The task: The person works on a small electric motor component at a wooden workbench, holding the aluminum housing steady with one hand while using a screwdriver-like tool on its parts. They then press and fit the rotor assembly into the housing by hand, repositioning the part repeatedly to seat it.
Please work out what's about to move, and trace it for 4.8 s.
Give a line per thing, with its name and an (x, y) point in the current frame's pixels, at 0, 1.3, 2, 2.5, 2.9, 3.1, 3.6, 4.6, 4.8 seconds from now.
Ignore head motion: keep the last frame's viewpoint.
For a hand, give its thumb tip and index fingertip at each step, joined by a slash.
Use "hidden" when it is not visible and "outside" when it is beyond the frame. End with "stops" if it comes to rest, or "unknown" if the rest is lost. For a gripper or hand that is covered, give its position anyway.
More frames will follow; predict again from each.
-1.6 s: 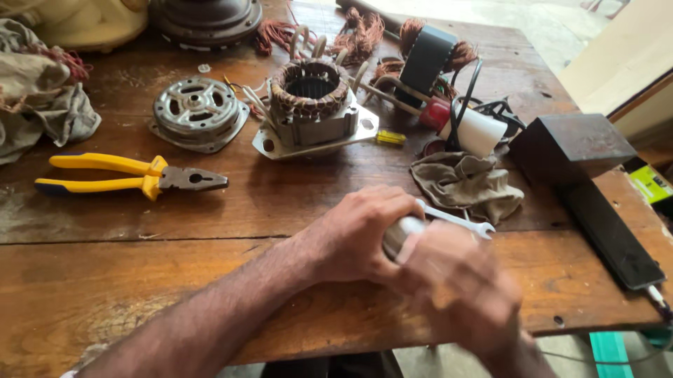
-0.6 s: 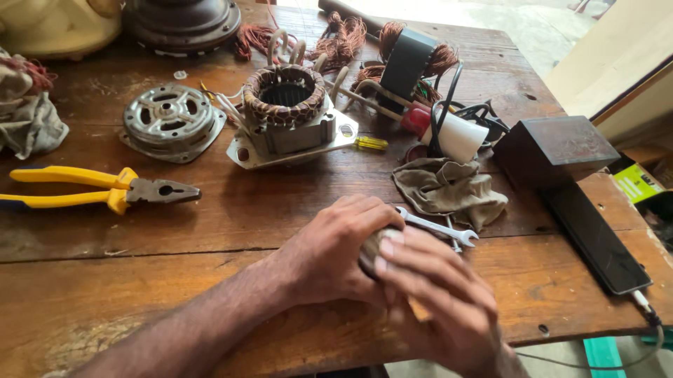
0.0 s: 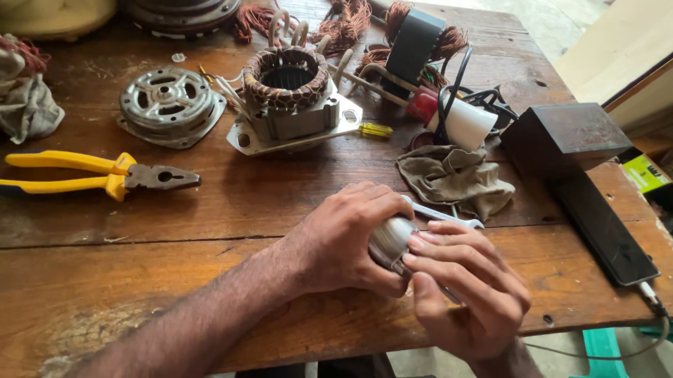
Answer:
left hand: (400, 284)/(408, 215) (398, 273)/(411, 203) (397, 279)/(403, 199) (404, 274)/(400, 200) (399, 274)/(403, 195) (398, 266)/(407, 186) (411, 281)/(401, 152) (413, 274)/(410, 163) (404, 271)/(412, 163)
right hand: (418, 266)/(411, 244) (388, 274)/(379, 252) (399, 262)/(394, 234) (403, 258)/(398, 227) (393, 264)/(395, 225) (390, 267)/(399, 225) (390, 267)/(395, 226) (419, 249)/(419, 224) (398, 256)/(393, 231)

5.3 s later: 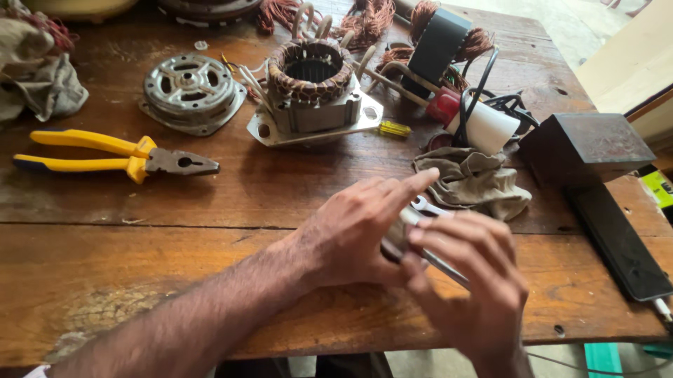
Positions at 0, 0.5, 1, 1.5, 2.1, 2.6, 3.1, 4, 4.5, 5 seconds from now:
silver cylindrical motor rotor with shaft: (399, 233) (403, 232) (408, 235) (408, 230) (404, 233) (409, 229) (412, 231) (408, 229) (407, 234) (406, 236)
small dark piece of sandpaper: hidden (434, 240) hidden hidden hidden (438, 233) (434, 230) hidden hidden (422, 219)
left hand: (412, 270)/(430, 166) (417, 276)/(432, 165) (421, 274)/(440, 173) (425, 270)/(438, 165) (416, 271)/(434, 169) (420, 274)/(436, 167) (422, 276)/(440, 171) (421, 278)/(438, 177) stops
right hand: (411, 254)/(418, 231) (459, 233)/(459, 233) (427, 243)/(435, 231) (430, 249)/(428, 228) (433, 257)/(428, 227) (450, 238)/(448, 222) (441, 240)/(447, 222) (425, 243)/(421, 230) (430, 245)/(428, 235) (435, 230)/(431, 214)

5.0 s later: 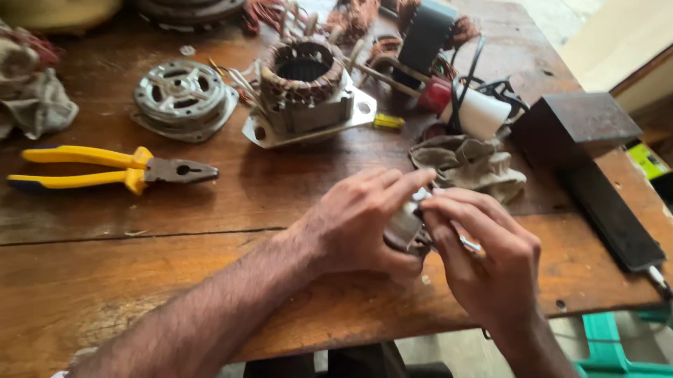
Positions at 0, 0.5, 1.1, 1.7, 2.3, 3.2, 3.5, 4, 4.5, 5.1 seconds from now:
silver cylindrical motor rotor with shaft: (405, 227) (404, 224) (405, 224) (405, 224) (387, 246) (408, 268) (406, 266) (412, 267) (422, 272) (411, 259)
small dark piece of sandpaper: (420, 209) hidden hidden (427, 199) (416, 114) (398, 139) stops
left hand: (417, 263)/(428, 164) (423, 265)/(429, 168) (419, 263)/(420, 168) (420, 262)/(420, 189) (375, 296)/(408, 207) (399, 267)/(432, 224) (394, 299)/(434, 222) (400, 265)/(441, 220) (410, 258)/(419, 257) (413, 257)/(420, 230)
right hand: (433, 218)/(428, 203) (432, 228)/(427, 214) (429, 238)/(427, 223) (443, 202)/(434, 188) (427, 117)/(426, 106) (408, 142)/(407, 131) (414, 140)/(412, 129) (411, 140)/(409, 128) stops

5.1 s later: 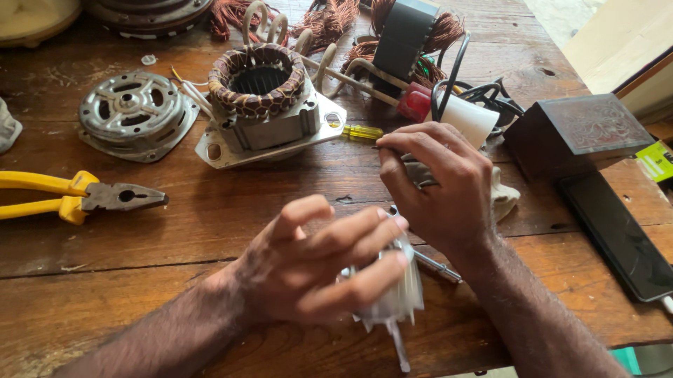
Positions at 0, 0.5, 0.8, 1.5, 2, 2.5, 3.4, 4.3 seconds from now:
silver cylindrical motor rotor with shaft: (386, 289) (379, 248) (390, 230) (384, 231) (385, 238) (389, 239) (390, 237) (384, 242)
small dark piece of sandpaper: (377, 147) (390, 139) (404, 133) (420, 122) hidden hidden hidden hidden
left hand: (391, 285)/(393, 257) (389, 299)/(388, 196) (404, 289)/(383, 178) (410, 273)/(383, 191) (407, 285)/(397, 202) (414, 283)/(394, 203) (412, 274)/(394, 200) (406, 278)/(393, 203)
right hand: (387, 151)/(387, 140) (402, 140)/(399, 131) (418, 133)/(413, 123) (433, 125)/(431, 113) (413, 256)/(412, 238) (419, 248)/(418, 230) (415, 239)/(409, 221) (407, 253)/(406, 236)

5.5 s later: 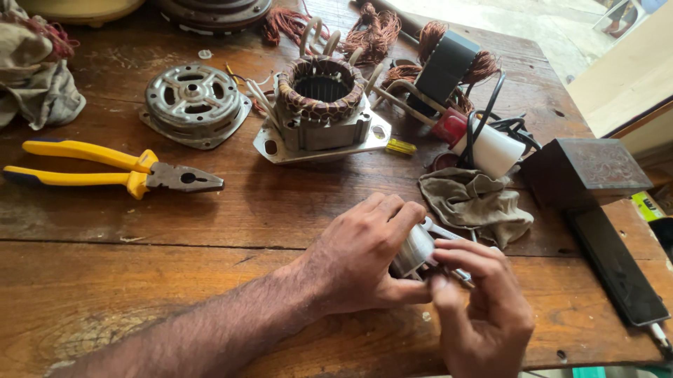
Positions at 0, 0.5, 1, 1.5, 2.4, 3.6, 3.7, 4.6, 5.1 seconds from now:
silver cylindrical motor rotor with shaft: (413, 250) (416, 250) (418, 250) (419, 246) (421, 246) (417, 243) (415, 250) (404, 249) (399, 244)
left hand: (436, 292)/(418, 215) (433, 286)/(419, 215) (435, 286)/(419, 218) (437, 286)/(422, 216) (440, 285)/(421, 216) (444, 280)/(424, 211) (444, 288)/(423, 217) (416, 279)/(418, 212) (419, 268)/(413, 213)
right hand: (439, 276)/(440, 254) (456, 265)/(461, 260) (456, 265)/(459, 255) (455, 260)/(453, 242) (469, 273)/(444, 252) (441, 251)/(439, 224) (439, 260)/(441, 234) (425, 275)/(429, 241) (429, 263)/(427, 236)

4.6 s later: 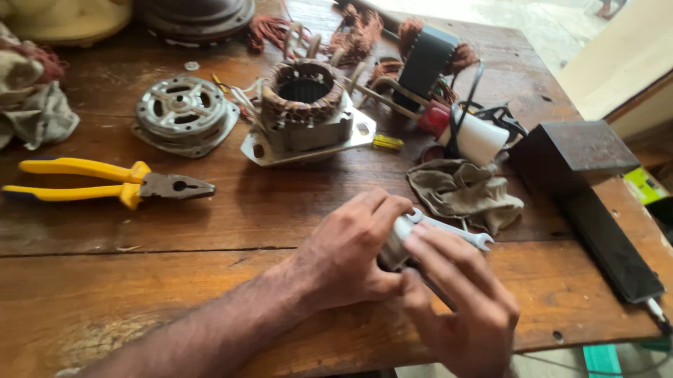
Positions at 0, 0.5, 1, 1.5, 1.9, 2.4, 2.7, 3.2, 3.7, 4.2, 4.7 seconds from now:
right hand: (418, 266)/(418, 233) (421, 254)/(416, 228) (417, 262)/(416, 235) (429, 253)/(430, 224) (439, 248)/(432, 225) (424, 252)/(426, 225) (426, 249)/(422, 225) (424, 260)/(419, 232) (424, 265)/(420, 238) (411, 258)/(420, 235) (403, 262)/(416, 233)

